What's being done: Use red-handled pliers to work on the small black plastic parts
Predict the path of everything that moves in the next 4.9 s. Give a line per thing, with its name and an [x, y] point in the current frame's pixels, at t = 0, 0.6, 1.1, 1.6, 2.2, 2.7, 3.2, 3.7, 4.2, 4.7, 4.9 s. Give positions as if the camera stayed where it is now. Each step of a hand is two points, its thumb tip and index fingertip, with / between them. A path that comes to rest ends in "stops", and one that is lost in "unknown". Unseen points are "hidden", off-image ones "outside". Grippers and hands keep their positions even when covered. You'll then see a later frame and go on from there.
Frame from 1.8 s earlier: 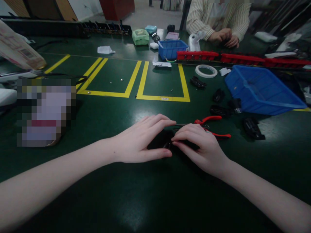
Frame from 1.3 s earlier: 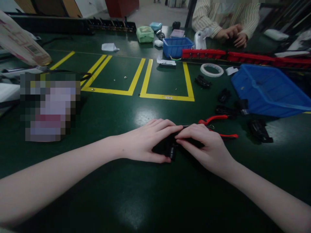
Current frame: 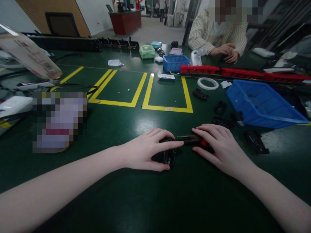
red-handled needle-nose pliers: [199, 140] [196, 147] [195, 148] [198, 147] stops
small black plastic part: [166, 155] [164, 144] [165, 146] stops
left hand: [168, 169]/[183, 143] [168, 156]/[176, 138] [169, 159]/[177, 141] [169, 162]/[177, 142] [169, 160]/[176, 142] [169, 160]/[176, 141] [169, 159]/[175, 141] [169, 159]/[174, 142] [169, 161]/[179, 141] [169, 164]/[173, 144] [170, 164]/[172, 143]
right hand: [195, 146]/[193, 132] [192, 149]/[192, 142] [191, 150]/[190, 142] [192, 153]/[190, 136] [203, 155]/[205, 139] [203, 155]/[205, 141] [202, 155]/[204, 141] [203, 156]/[206, 139] [203, 156]/[205, 141] stops

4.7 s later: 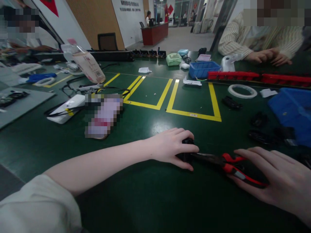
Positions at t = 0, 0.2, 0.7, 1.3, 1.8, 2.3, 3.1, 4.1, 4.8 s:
red-handled needle-nose pliers: [228, 164] [230, 163] [229, 162] [229, 164] [231, 164] stops
left hand: [192, 171]/[197, 151] [193, 171]/[196, 150] [192, 171]/[196, 153] [192, 173]/[198, 156] [193, 174]/[198, 156] [193, 174]/[200, 155] [194, 174]/[201, 156] [195, 176]/[202, 157] [195, 183]/[202, 159]
right hand: [234, 172]/[234, 154] [236, 173]/[234, 154] [237, 169]/[237, 152] [234, 169]/[235, 155] [236, 169]/[237, 154] [237, 170]/[237, 154] [237, 170]/[235, 154] [239, 169]/[239, 154] [239, 171]/[242, 154]

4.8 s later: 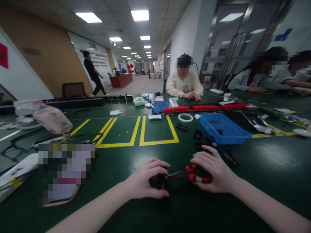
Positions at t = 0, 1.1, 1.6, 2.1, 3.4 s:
red-handled needle-nose pliers: [190, 174] [190, 173] [188, 173] [189, 169] [189, 166]
small black plastic part: [158, 182] [158, 178] [158, 178] [158, 173] [157, 168]
left hand: [169, 202]/[170, 178] [166, 189]/[167, 173] [166, 190]/[167, 173] [165, 184]/[165, 171] [166, 176]/[161, 165]
right hand: [195, 177]/[191, 163] [194, 177]/[191, 162] [192, 179]/[188, 163] [193, 175]/[190, 159] [193, 169]/[189, 158]

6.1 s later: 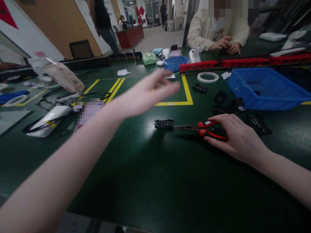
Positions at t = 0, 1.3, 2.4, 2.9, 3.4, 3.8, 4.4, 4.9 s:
red-handled needle-nose pliers: [202, 129] [203, 133] [208, 132] [205, 131] stops
small black plastic part: [164, 124] [171, 137] hidden [173, 136] [173, 136] [170, 136] [174, 138] [174, 139]
left hand: [173, 104]/[169, 91] [170, 141]/[174, 134] [199, 150]/[210, 140] unknown
right hand: [206, 136]/[206, 121] [205, 140]/[206, 126] [205, 139]/[208, 127] stops

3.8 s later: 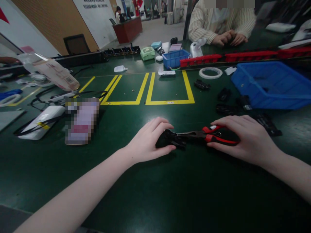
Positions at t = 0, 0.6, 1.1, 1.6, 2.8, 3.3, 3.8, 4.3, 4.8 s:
left hand: [174, 146]/[174, 132] [171, 145]/[177, 135] [172, 144]/[180, 133] [171, 143]/[180, 134] [169, 141]/[179, 134] [175, 152]/[181, 133] [171, 151]/[181, 135] stops

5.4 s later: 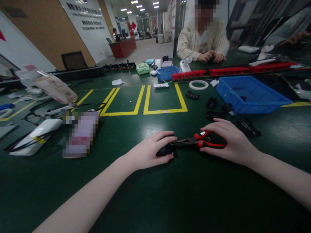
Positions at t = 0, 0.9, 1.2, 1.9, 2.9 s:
red-handled needle-nose pliers: [199, 140] [199, 141] [197, 142] [198, 143] [200, 147]
left hand: [171, 157]/[179, 141] [170, 157]/[177, 139] [172, 157]/[178, 139] [172, 158]/[178, 141] [174, 164]/[180, 147]
right hand: [201, 148]/[201, 133] [201, 147]/[203, 132] [199, 149]/[199, 134] [200, 149]/[195, 136] [200, 155]/[199, 140]

